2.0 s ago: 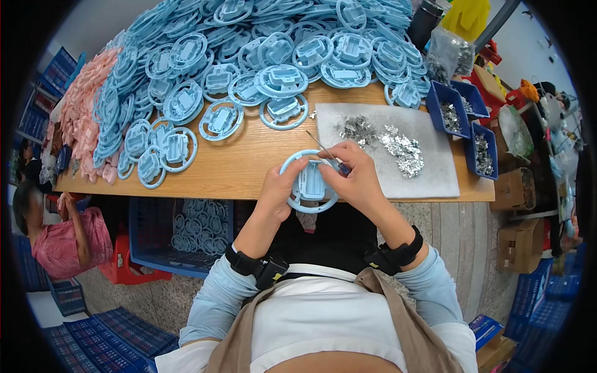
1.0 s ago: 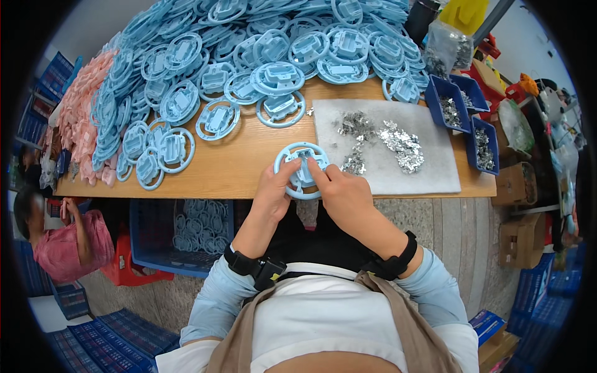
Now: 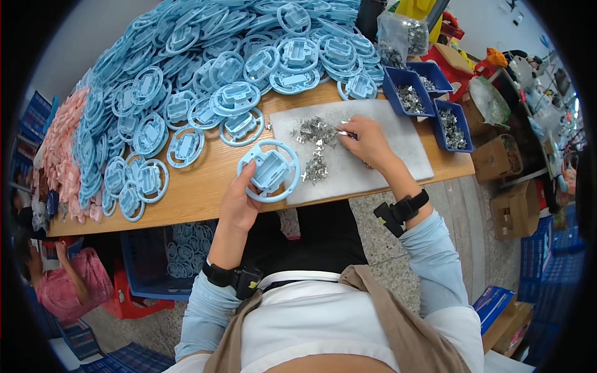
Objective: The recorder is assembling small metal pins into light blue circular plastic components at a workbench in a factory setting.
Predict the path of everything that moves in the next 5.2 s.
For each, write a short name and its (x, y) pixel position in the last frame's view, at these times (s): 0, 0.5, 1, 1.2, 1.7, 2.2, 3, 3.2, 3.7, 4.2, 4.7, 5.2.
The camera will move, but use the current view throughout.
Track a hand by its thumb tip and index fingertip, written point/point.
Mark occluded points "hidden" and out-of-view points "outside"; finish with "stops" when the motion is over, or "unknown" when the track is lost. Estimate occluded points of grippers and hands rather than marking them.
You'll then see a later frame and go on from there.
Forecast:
light blue plastic wheel: (269, 171) (267, 177) (267, 180) (270, 181) (284, 184) (279, 186) (263, 182) (262, 182) (263, 183) (260, 185) (269, 187) (263, 190)
small blue-handled screwdriver: (341, 132) (340, 155) (340, 156) (332, 159) (297, 150) (290, 169) (269, 176) (269, 176) (269, 176) (282, 180) (296, 166) (294, 149)
left hand: (251, 163)/(261, 159) (254, 172)/(259, 168) (261, 177)/(263, 168) (263, 179)/(265, 169) (274, 174)/(280, 166) (265, 175)/(276, 165) (248, 170)/(257, 164) (247, 171)/(256, 165) (246, 171)/(257, 166) (244, 170)/(254, 166) (252, 171)/(262, 170) (251, 173)/(258, 172)
right hand: (345, 136)/(342, 132) (342, 156)/(344, 153) (344, 162)/(340, 155) (337, 164)/(335, 159) (296, 166)/(299, 160) (279, 171)/(280, 165) (285, 190)/(271, 170) (287, 194)/(269, 174) (287, 195)/(269, 174) (286, 183)/(276, 161) (291, 178)/(283, 168) (317, 134)/(316, 127)

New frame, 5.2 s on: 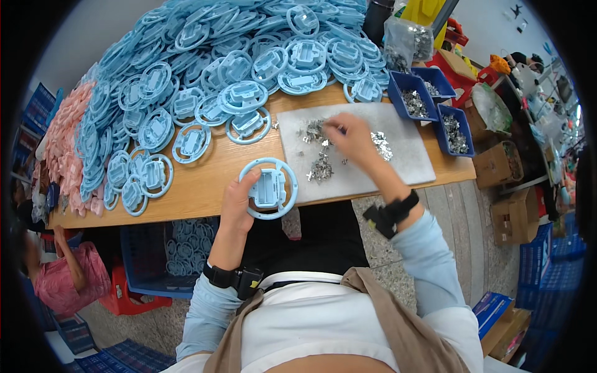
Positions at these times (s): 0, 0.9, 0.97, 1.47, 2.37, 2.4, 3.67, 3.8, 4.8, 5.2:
light blue plastic wheel: (268, 188) (267, 187) (266, 187) (266, 189) (270, 181) (270, 181) (253, 195) (239, 203) hidden hidden
small blue-handled screwdriver: (299, 149) (296, 126) (296, 126) (298, 129) (285, 152) (285, 155) (268, 162) (245, 174) hidden hidden
left hand: (256, 171)/(263, 171) (254, 173)/(259, 171) (254, 172)/(259, 171) (254, 172)/(258, 169) (255, 165)/(262, 160) (257, 165)/(263, 159) (241, 182)/(252, 180) (229, 192)/(237, 187) (256, 335)/(264, 348) (253, 329)/(261, 337)
right hand: (322, 135)/(321, 128) (303, 133)/(309, 131) (302, 136)/(308, 133) (304, 140)/(304, 136) (286, 157)/(286, 150) (284, 160)/(284, 153) (257, 184)/(257, 164) (243, 195)/(242, 174) (410, 261)/(406, 281) (392, 303)/(391, 318)

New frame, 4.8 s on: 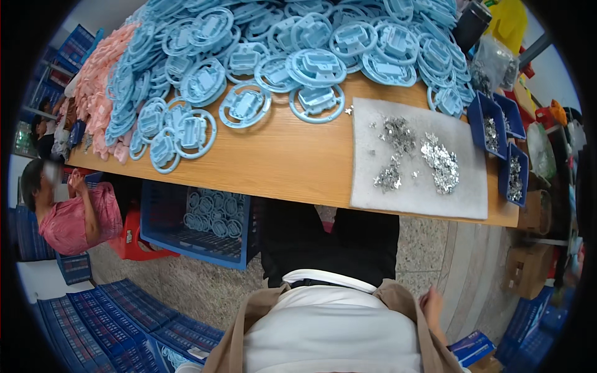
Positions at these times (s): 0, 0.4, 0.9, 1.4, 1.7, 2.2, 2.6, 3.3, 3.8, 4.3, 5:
light blue plastic wheel: (245, 105) (245, 105) (245, 105) (247, 104) (243, 95) (276, 131) (334, 171) (397, 141) (403, 146) (378, 149) (390, 160)
small blue-handled screwdriver: hidden hidden hidden hidden hidden hidden hidden (444, 140) (446, 145) (423, 137) (435, 148)
left hand: (258, 311)/(262, 324) (257, 304)/(263, 313) (211, 228)/(216, 233) (238, 132)/(240, 101) (232, 110)/(232, 100) (246, 116)/(260, 120) (310, 147)/(321, 156) (244, 304)/(241, 319) (240, 293)/(237, 304) (249, 285)/(247, 290) (294, 290)/(292, 290)
right hand: (431, 285)/(421, 303) (397, 316)/(391, 330) (398, 298)/(394, 310) (398, 298)/(393, 309) (398, 304)/(393, 313) (445, 255)/(439, 265) (368, 185)/(360, 167) (430, 142)/(417, 136) (434, 147)/(423, 145) (420, 148)/(408, 142) (423, 160)/(410, 151)

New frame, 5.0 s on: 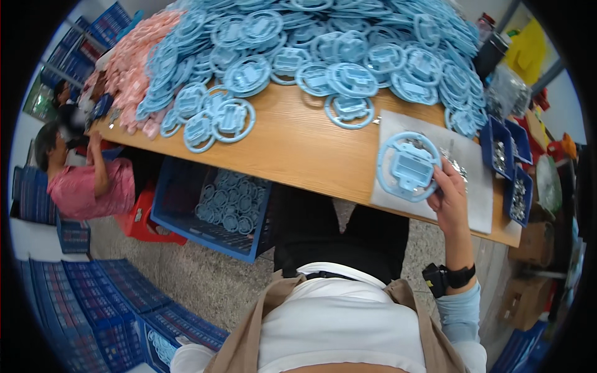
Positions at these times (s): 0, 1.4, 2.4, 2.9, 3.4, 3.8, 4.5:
light blue plastic wheel: (409, 167) (329, 149) (336, 160) (336, 158) (348, 171) (364, 184) (368, 189)
small blue-handled screwdriver: (449, 159) (421, 152) (383, 173) (386, 170) (394, 168) (382, 172) (379, 174)
left hand: (302, 286)/(299, 287) (320, 141)/(322, 134) (326, 147)/(328, 144) (332, 147)/(332, 144) (342, 149)/(349, 150) (362, 160)/(369, 164) (372, 166)/(373, 172)
right hand: (437, 168)/(426, 160) (418, 156)/(417, 150) (391, 175)/(392, 170) (388, 178)/(392, 174) (391, 173)/(392, 168) (380, 179)/(379, 171) (383, 184)/(381, 169)

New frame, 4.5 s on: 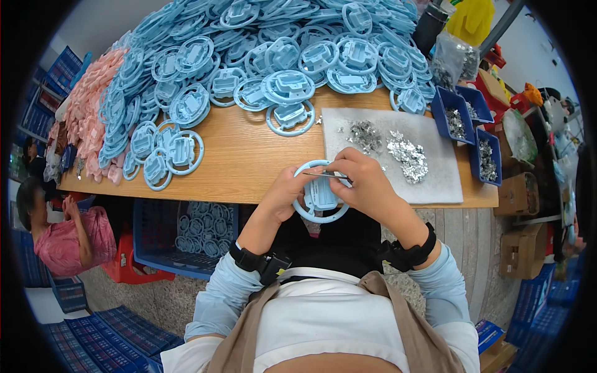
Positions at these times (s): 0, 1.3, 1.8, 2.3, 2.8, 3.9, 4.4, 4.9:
light blue plastic wheel: (321, 191) (317, 182) (317, 182) (314, 182) (327, 199) (317, 175) stops
small blue-handled screwdriver: (328, 174) (333, 177) (325, 179) (330, 181) (361, 175) (339, 147) (323, 175) (326, 171)
left hand: (320, 167)/(325, 172) (314, 171)/(318, 167) (314, 172)/(317, 169) (308, 172)/(311, 167) (319, 193)/(329, 188) (311, 167)/(311, 160) stops
right hand: (334, 182)/(329, 168) (343, 195)/(332, 171) (337, 199)/(327, 173) (333, 191)/(331, 168) (346, 191)/(339, 181) (327, 160)/(329, 156) (331, 175)/(326, 158) (337, 189)/(328, 164)

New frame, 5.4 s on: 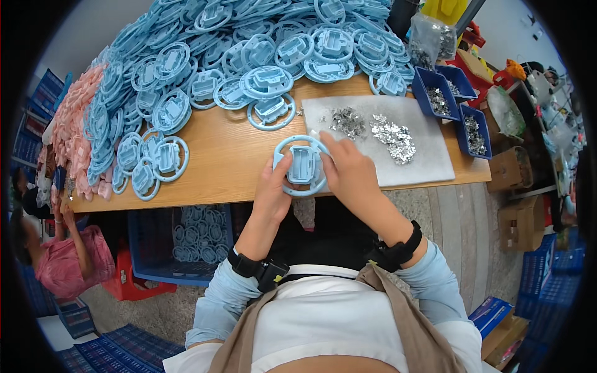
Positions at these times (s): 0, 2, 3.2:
light blue plastic wheel: (301, 166) (308, 177) (316, 169)
small blue-handled screwdriver: (326, 149) (315, 159) hidden
left hand: (289, 154)/(294, 149) (303, 157)/(306, 155) (304, 150)/(306, 143)
right hand: (327, 161)/(323, 139) (324, 165)/(326, 157) (321, 160)/(327, 137)

